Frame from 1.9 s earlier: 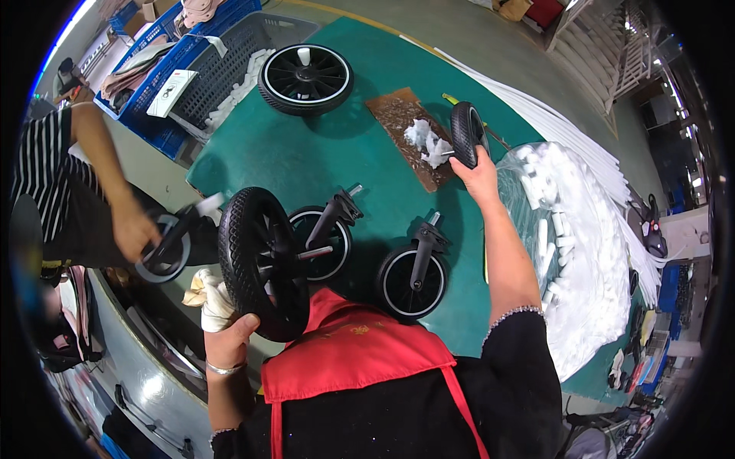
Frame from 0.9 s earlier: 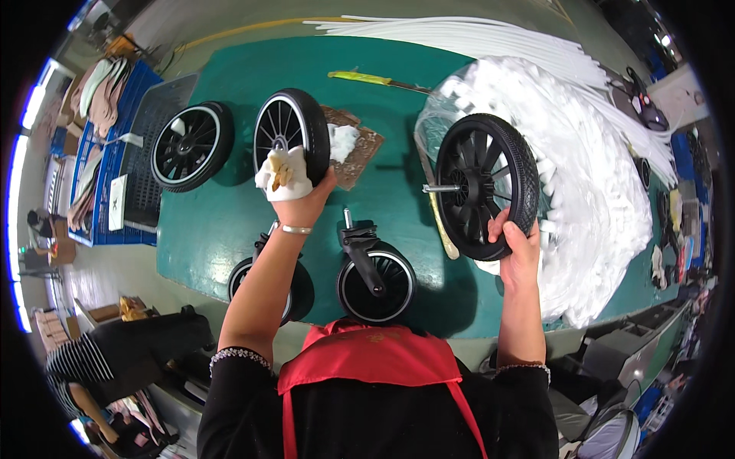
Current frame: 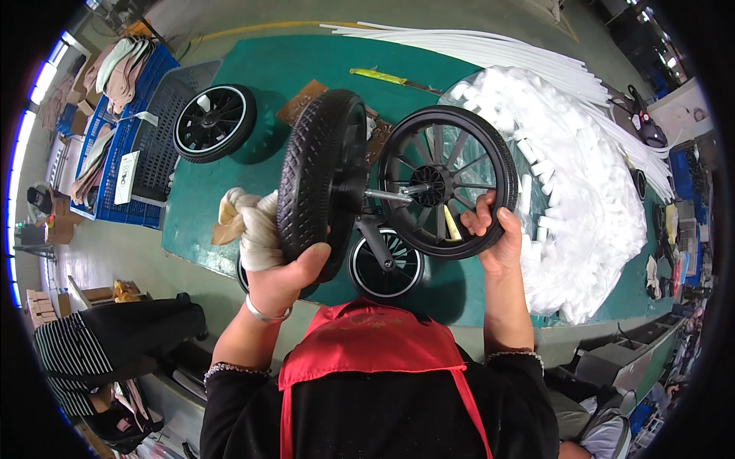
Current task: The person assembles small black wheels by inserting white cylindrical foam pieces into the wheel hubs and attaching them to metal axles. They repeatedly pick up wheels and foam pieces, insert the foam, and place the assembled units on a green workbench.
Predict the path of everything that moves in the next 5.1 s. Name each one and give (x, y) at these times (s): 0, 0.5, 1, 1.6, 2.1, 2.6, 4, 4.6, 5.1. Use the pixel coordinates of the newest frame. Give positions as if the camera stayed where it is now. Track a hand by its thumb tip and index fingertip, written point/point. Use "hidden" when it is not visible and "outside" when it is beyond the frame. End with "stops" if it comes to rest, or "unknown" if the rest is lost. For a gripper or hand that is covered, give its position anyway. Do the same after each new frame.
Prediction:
large black spoked wheel with axle: (324, 189) (300, 217) (225, 213) (233, 194) (232, 202) stops
large black spoked wheel with axle: (447, 181) (438, 216) (486, 294) (455, 272) (457, 262) stops
white foam sleeve: hidden hidden hidden hidden hidden (522, 150) (496, 283) (474, 269) (474, 271)
white foam sleeve: hidden hidden hidden hidden hidden hidden (358, 321) (353, 314) (191, 220)
left hand: (326, 248)/(297, 185) (299, 283)/(270, 218) (170, 222)/(182, 218) (189, 225)/(197, 228) (203, 261)/(202, 257) (221, 280)/(219, 275) (350, 326)/(350, 311) (348, 322)/(348, 309) (196, 228)/(184, 227)
right hand: (504, 210)/(490, 199) (498, 243)/(484, 227) (529, 306)/(519, 302) (479, 294)/(481, 293) (539, 194)/(538, 189) (521, 159)/(528, 143) (484, 289)/(494, 269) (467, 276)/(478, 261) (461, 256)/(470, 244)

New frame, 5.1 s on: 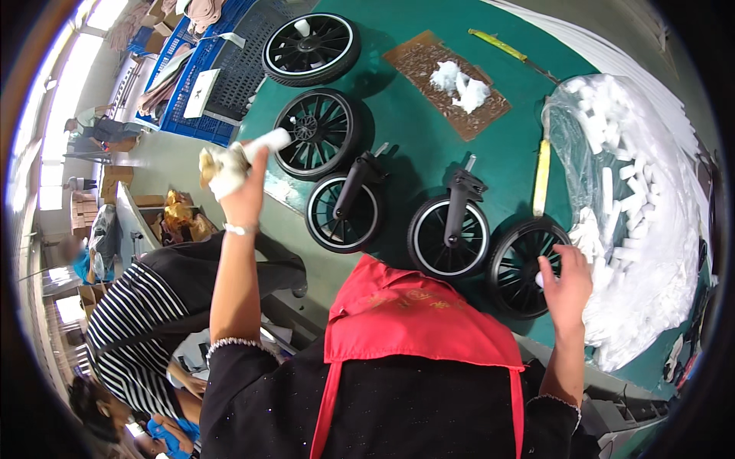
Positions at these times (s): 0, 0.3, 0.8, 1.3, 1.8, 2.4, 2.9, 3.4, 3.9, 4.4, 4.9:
small caster wheel with fork: (347, 207) (347, 207) (347, 207) (347, 207) (347, 207) (352, 218) (342, 222) (326, 278) (309, 292) (330, 251) (344, 198)
white foam sleeve: (269, 143) (281, 122) (288, 121) (299, 121) stops
white foam sleeve: hidden hidden hidden hidden hidden (623, 172) (616, 166) (460, 257) (415, 282) (408, 207) (385, 151)
left hand: (273, 154)/(259, 150) (277, 124)/(265, 119) (287, 126)/(279, 115) (304, 121)/(291, 114) (316, 132)/(310, 116) (369, 210)/(336, 160) (362, 209)/(353, 182) (341, 284)/(395, 256) (328, 304)/(378, 275) (356, 246)/(384, 210) (409, 204)/(399, 167)
right hand: (544, 261)/(557, 251) (514, 273)/(524, 262) (453, 287)/(462, 277) (457, 278)/(462, 270) (562, 243)/(567, 237) (615, 173)/(627, 175) (618, 175)/(619, 167) (453, 275)/(452, 241) (408, 298)/(402, 274) (499, 227)/(500, 194) (628, 208)/(634, 204)

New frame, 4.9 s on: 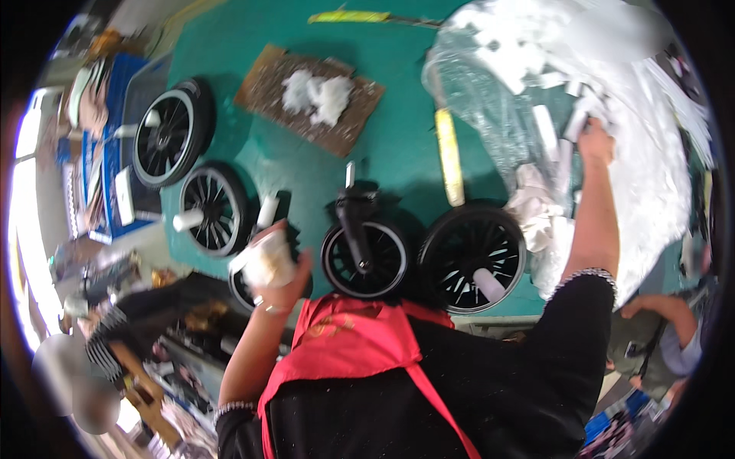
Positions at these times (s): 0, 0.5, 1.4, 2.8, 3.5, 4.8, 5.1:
large black spoked wheel with axle: (214, 209) (214, 209) (214, 209) (214, 209) (230, 194) (204, 200) (201, 196)
large black spoked wheel with axle: (472, 258) (472, 258) (472, 258) (479, 238) (467, 255) (161, 272) (153, 268)
small caster wheel with fork: (363, 251) (340, 265) (268, 370) (328, 273) stops
white foam sleeve: (488, 285) (488, 285) (488, 285) (488, 285) (474, 242) (144, 255) (135, 249)
white foam sleeve: (588, 115) (533, 162) (341, 358) (311, 192) stops
left hand: (311, 252)/(284, 224) (341, 243)/(327, 206) (283, 354)/(308, 326) (328, 238)/(293, 209) (217, 227)/(204, 230) (215, 225)/(219, 223) (206, 215)/(211, 210)
right hand: (583, 129)/(590, 121) (544, 169)/(533, 144) (357, 353)/(341, 341) (497, 282)/(508, 277) (498, 298)/(499, 284) (204, 283)/(208, 267) (202, 280)/(200, 256)

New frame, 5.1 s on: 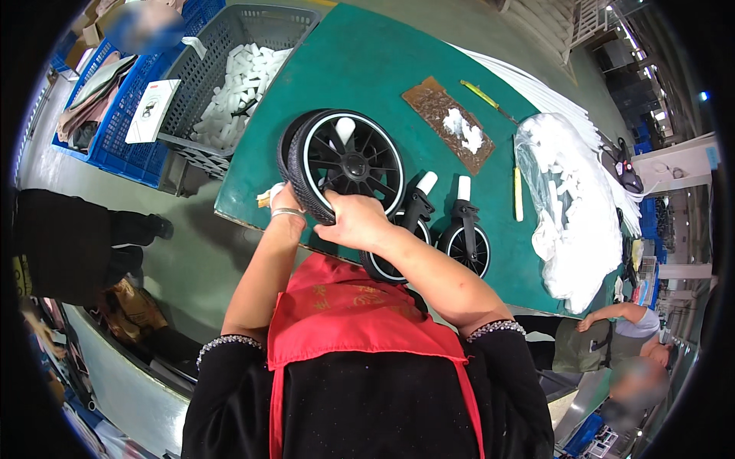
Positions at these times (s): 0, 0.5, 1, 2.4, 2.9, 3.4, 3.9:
large black spoked wheel with axle: (308, 151) (317, 122) (329, 101) stops
large black spoked wheel with axle: (347, 168) (324, 102) (328, 97) stops
small caster wheel with fork: (397, 241) (397, 241) (317, 209) (291, 149) stops
small caster wheel with fork: (464, 243) (464, 250) (385, 233) (297, 198) (291, 205) stops
white foam sleeve: (345, 129) (330, 72) stops
white foam sleeve: (426, 182) (426, 182) (376, 172) (340, 153) stops
white foam sleeve: (464, 188) (464, 188) (400, 165) (341, 173) (360, 170) stops
knife with pale yellow handle: (517, 187) (517, 187) (517, 187) (517, 187) (536, 162) (511, 83) (511, 83)
crumpled white cloth: (544, 239) (544, 239) (544, 239) (544, 239) (544, 239) (544, 239) (547, 223)
left hand: (298, 175)/(306, 172) (279, 125)/(289, 117) (284, 209)/(272, 203) (319, 211)/(307, 188) (413, 230)/(405, 206) (417, 233)/(408, 209) (415, 223)/(410, 200)
right hand: (322, 231)/(326, 204) (471, 235)/(492, 223) (379, 237)/(413, 207) (538, 213)/(548, 204) (524, 171)/(514, 173) (488, 134)/(479, 131) (547, 233)/(550, 224)

